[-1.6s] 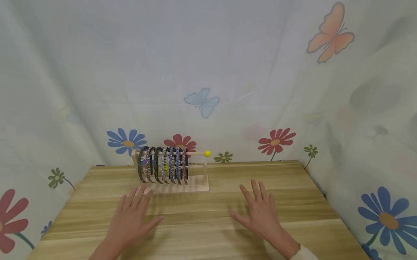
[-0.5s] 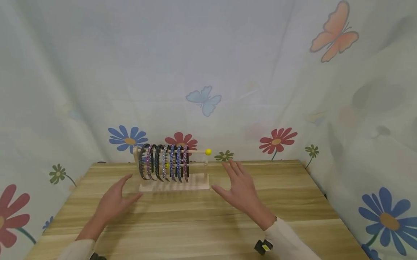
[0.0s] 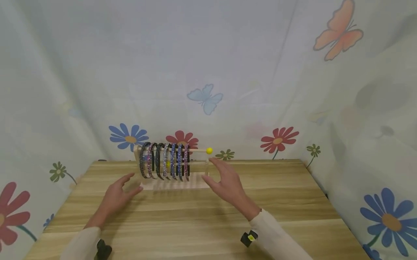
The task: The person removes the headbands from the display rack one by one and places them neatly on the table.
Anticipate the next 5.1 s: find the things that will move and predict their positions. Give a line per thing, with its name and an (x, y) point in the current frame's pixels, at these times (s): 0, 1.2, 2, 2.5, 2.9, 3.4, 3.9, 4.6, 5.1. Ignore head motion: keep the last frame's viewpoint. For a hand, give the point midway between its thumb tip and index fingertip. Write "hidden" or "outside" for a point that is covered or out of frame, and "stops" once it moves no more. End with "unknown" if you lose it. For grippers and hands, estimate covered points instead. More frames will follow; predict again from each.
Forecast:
black headband with pink rhinestones: (186, 160) (186, 160) (187, 161) (189, 160) (188, 161) (187, 160) (192, 156) (197, 147) (202, 144)
left hand: (136, 178) (143, 178) (145, 182) stops
right hand: (202, 166) (186, 164) (183, 164) (183, 165) (182, 164) (182, 164) (187, 161) (193, 155) (197, 152)

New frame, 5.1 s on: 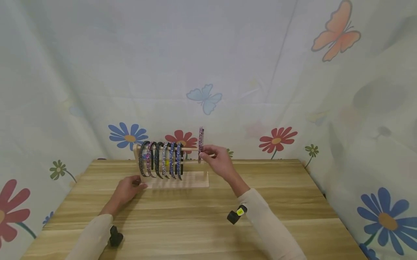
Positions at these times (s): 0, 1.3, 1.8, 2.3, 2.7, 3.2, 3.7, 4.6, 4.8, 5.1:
black headband with pink rhinestones: (201, 143) (239, 143) (251, 150) (264, 154) (274, 157) (284, 163) (294, 168) (297, 177) stops
right hand: (196, 152) (229, 148) (241, 151) (252, 155) (258, 158) (267, 162) (275, 167) (278, 174) stops

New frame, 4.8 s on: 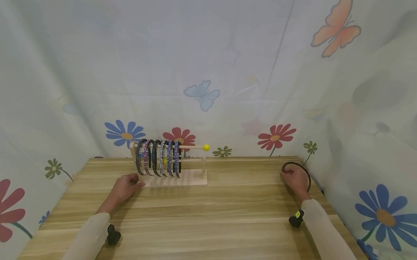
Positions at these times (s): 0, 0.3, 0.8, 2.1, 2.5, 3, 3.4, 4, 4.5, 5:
right hand: (277, 172) (275, 172) (274, 172) (254, 154) (237, 152) (216, 153) (198, 156) (180, 160) (175, 162) (173, 162)

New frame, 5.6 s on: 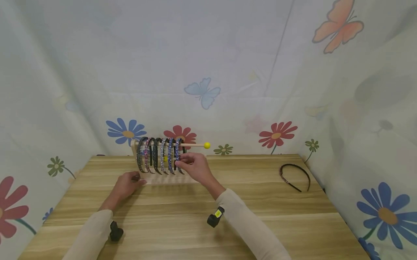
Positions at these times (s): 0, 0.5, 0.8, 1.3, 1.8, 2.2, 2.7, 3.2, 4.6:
black headband with blue-purple rhinestones: (179, 155) (183, 150) (185, 147) (189, 142) (196, 139) (204, 137) (216, 138) (229, 142) (258, 159)
right hand: (174, 160) (178, 157) (181, 154) (184, 150) (190, 146) (197, 144) (205, 145) (215, 147) (239, 156)

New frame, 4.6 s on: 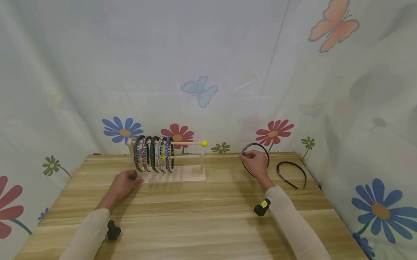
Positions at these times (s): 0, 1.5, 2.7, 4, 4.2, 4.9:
black headband with blue-purple rhinestones: (255, 157) (259, 168) (259, 170) stops
right hand: (236, 155) (242, 166) (241, 165) (228, 146) (223, 145) (197, 149)

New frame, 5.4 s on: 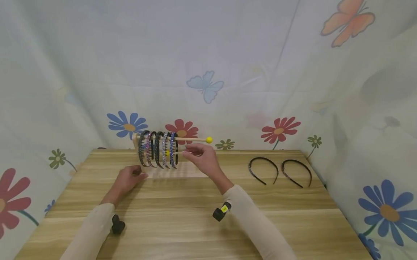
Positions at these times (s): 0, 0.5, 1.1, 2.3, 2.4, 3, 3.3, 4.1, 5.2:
black headband with blue rhinestones: (173, 149) (173, 149) (173, 149) (179, 143) (180, 141) (184, 137) (189, 135) (203, 132) (221, 140)
right hand: (181, 150) (171, 151) (168, 154) (176, 150) (177, 149) (181, 145) (185, 143) (198, 140) (209, 143)

